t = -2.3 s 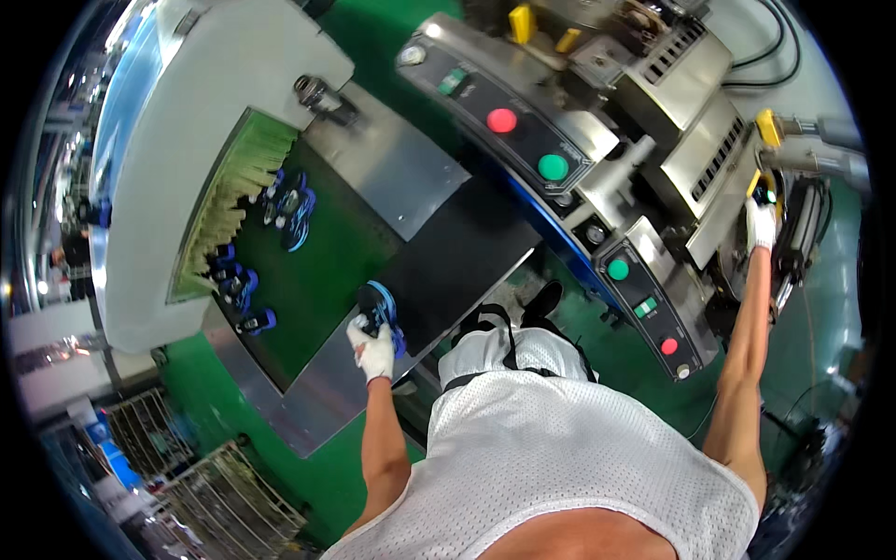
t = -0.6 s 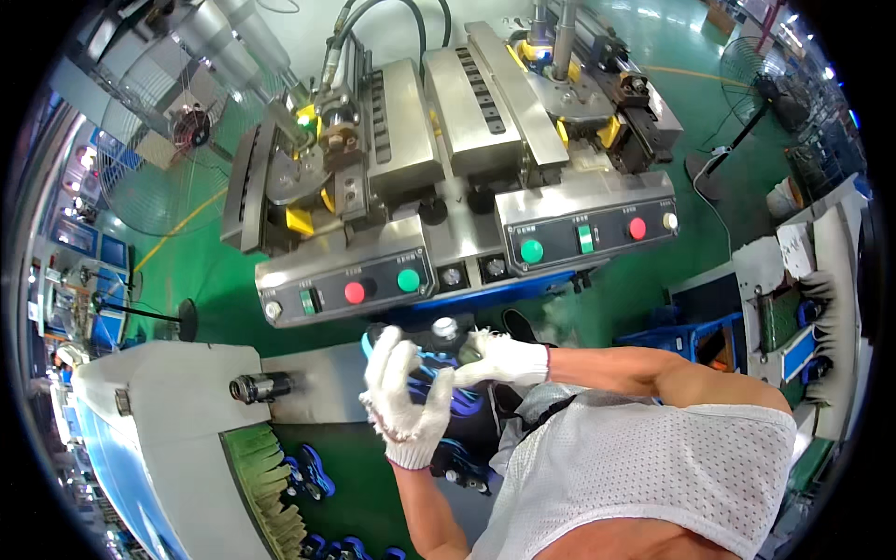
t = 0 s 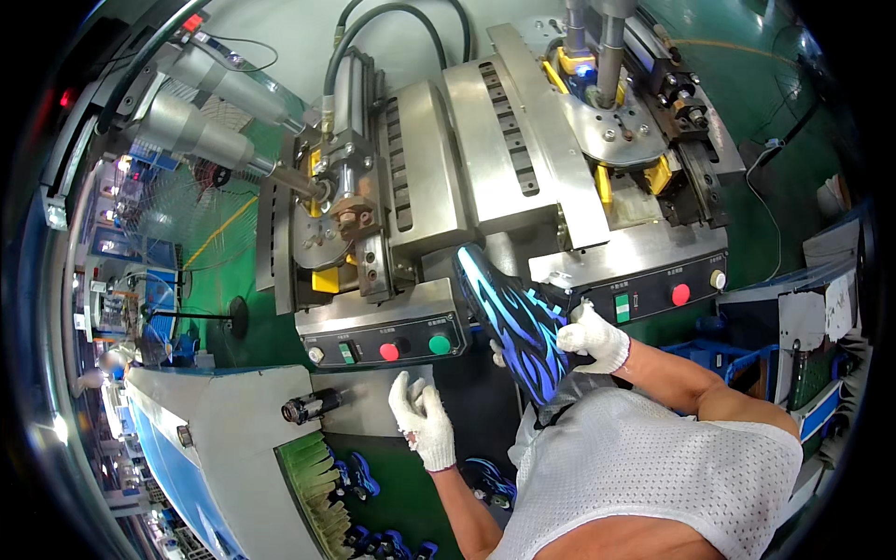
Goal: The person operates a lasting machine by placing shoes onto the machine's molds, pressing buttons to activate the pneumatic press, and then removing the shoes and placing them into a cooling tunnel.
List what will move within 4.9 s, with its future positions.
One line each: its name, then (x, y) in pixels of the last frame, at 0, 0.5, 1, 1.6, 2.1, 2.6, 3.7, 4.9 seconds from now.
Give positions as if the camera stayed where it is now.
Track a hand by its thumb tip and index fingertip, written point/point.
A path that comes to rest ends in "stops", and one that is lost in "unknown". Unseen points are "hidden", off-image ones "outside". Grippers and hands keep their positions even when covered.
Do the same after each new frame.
black and blue sneaker: (515, 325) (500, 330) (504, 314) (512, 281) (358, 196) (386, 154) hidden hidden
mint green and black sneaker: hidden (335, 196) (335, 196) (334, 195) (351, 397) (464, 523) (507, 557) hidden
black and blue sneaker: (413, 556) (413, 556) (413, 556) (413, 556) (413, 556) (413, 556) (413, 554) (744, 305)
left hand: (427, 389)/(401, 376) (361, 327)/(335, 305) (344, 227)/(335, 206) (341, 208)/(314, 187) (377, 424)/(343, 416) (481, 523)/(467, 537) (429, 549)/(426, 552) (588, 259)/(560, 213)
right hand: (555, 341)/(508, 312) (525, 352)/(495, 323) (523, 340)/(510, 292) (523, 313)/(513, 282) (348, 178)/(351, 177) (365, 152)/(370, 141) (497, 402)/(477, 368) (717, 331)/(705, 308)

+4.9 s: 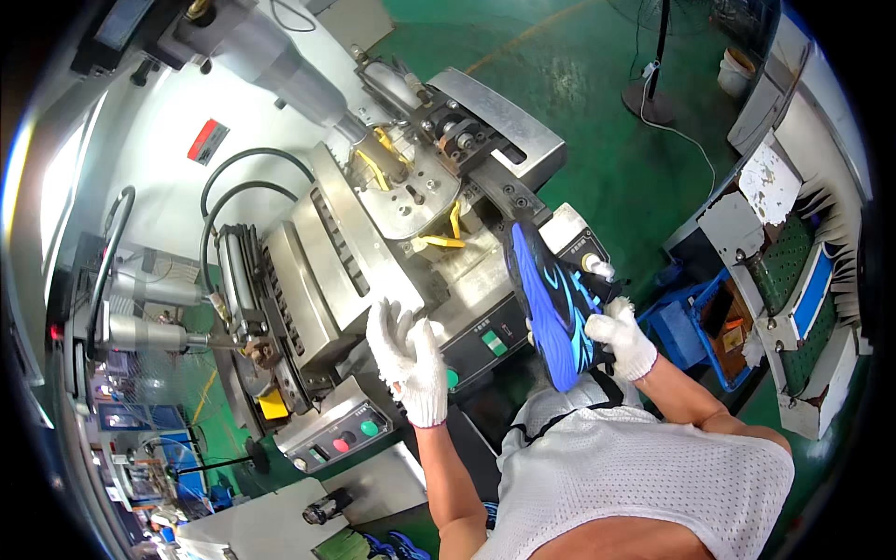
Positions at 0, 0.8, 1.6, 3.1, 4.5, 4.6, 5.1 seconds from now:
black and blue sneaker: (393, 164) (393, 164) (393, 164) (439, 421) (494, 534) stops
black and blue sneaker: (557, 301) (526, 298) (516, 300) (407, 187) hidden hidden hidden
black and blue sneaker: (404, 548) (404, 548) (404, 548) (404, 548) (404, 548) (404, 548) (416, 534)
left hand: (418, 324)/(377, 301) (415, 374)/(378, 352) (381, 338)/(358, 321) (452, 444)/(426, 427) (518, 527)/(503, 537) (494, 540)/(480, 548) (418, 532)/(407, 540)
right hand: (583, 322)/(566, 304) (558, 316)/(537, 299) (550, 320)/(532, 307) (413, 186)/(430, 181) (507, 473)/(486, 448) (513, 467)/(492, 441) (495, 460)/(484, 429)

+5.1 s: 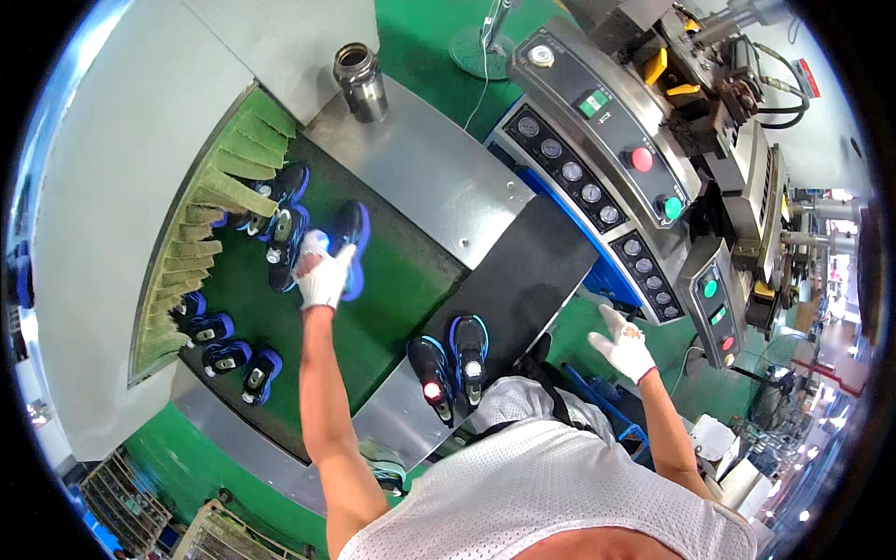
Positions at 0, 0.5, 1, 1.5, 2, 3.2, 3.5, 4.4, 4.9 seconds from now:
black and blue sneaker: hidden hidden (838, 160) (838, 160) (838, 160) (777, 95) (508, 230) (395, 363) (385, 358)
black and blue sneaker: (346, 248) (568, 322) (740, 266) (741, 253) (734, 253) (710, 79) (632, 69) (672, 53) hidden
left hand: (352, 251)/(321, 238) (560, 267)/(551, 224) (655, 230)/(636, 199) (638, 223)/(618, 183) (685, 105)/(697, 87) (609, 105)/(613, 83) (436, 289)/(418, 267) (395, 366)/(379, 346) (400, 368)/(370, 360)
right hand: (592, 337)/(604, 307) (595, 316)/(574, 285) (750, 295)/(723, 254) (742, 282)/(730, 246) (735, 281)/(723, 248) (716, 84)/(709, 77) (634, 60)/(636, 62) (609, 221)/(611, 179) (428, 392)/(430, 349)

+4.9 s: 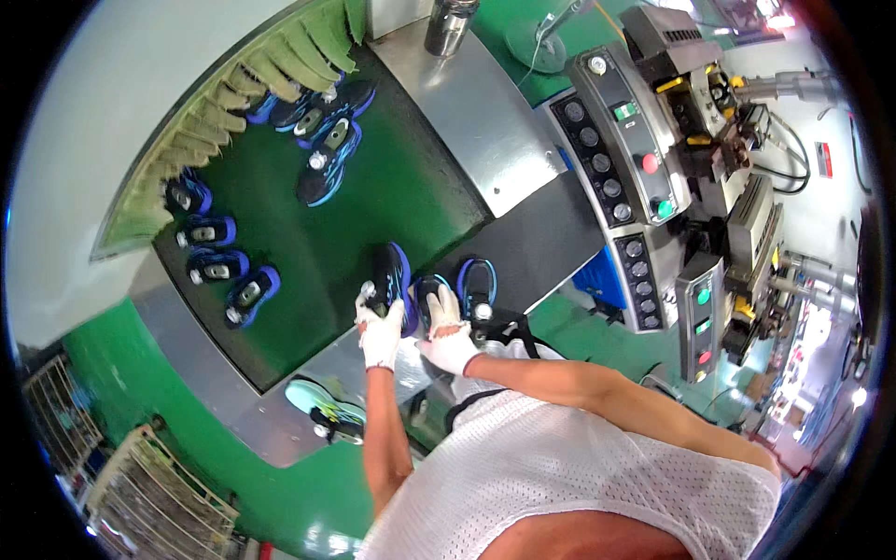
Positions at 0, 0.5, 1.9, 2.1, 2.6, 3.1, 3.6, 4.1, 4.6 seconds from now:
black and blue sneaker: (433, 302) (425, 320) (576, 533) (576, 533) hidden hidden hidden hidden hidden
black and blue sneaker: (391, 286) (362, 319) (655, 500) (655, 500) (655, 500) (655, 500) (655, 500) (655, 500) hidden
black and blue sneaker: (771, 270) (771, 270) (771, 270) (771, 270) (771, 270) (771, 270) (771, 270) (771, 270) (746, 260)
black and blue sneaker: (252, 295) (252, 295) (252, 295) (252, 295) (252, 295) (290, 304) (656, 291) (707, 362) (726, 363)
left hand: (398, 303)/(364, 289) (361, 340)/(324, 318) (631, 481)/(642, 470) (619, 378)/(620, 361) (246, 309)/(211, 312) (274, 313)/(263, 306) (675, 296)/(695, 275) (749, 267)/(752, 239) (743, 247)/(739, 232)
right hand: (421, 335)/(433, 291) (437, 334)/(456, 290) (622, 528)/(613, 543) (644, 444)/(646, 446) (589, 347)/(604, 335) (536, 311)/(545, 278) (641, 308)/(642, 286) (698, 381)/(697, 371) (722, 373)/(718, 367)

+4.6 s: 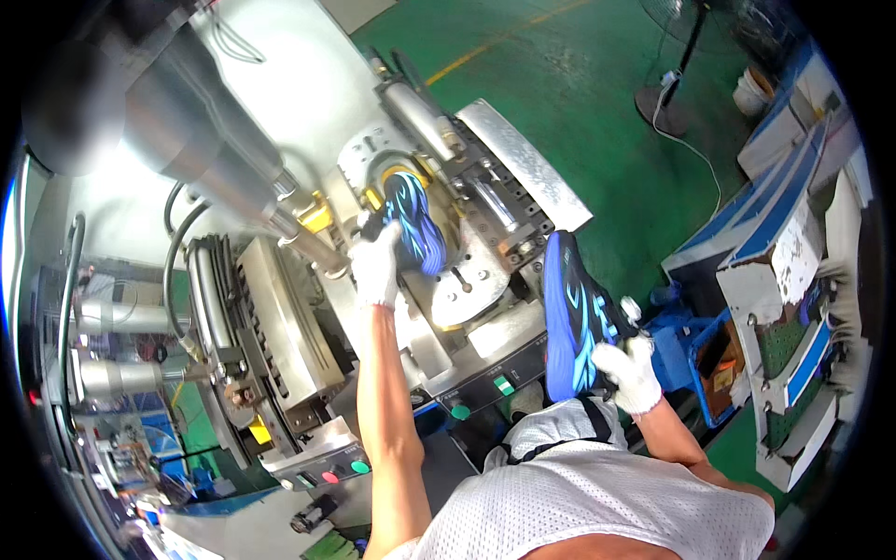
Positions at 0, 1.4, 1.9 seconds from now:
black and blue sneaker: (407, 224) (496, 555) (496, 555)
left hand: (393, 233)/(379, 235) outside (425, 546)/(418, 551)
right hand: (591, 351)/(590, 319) (484, 390)/(440, 369) (532, 449)/(515, 415)

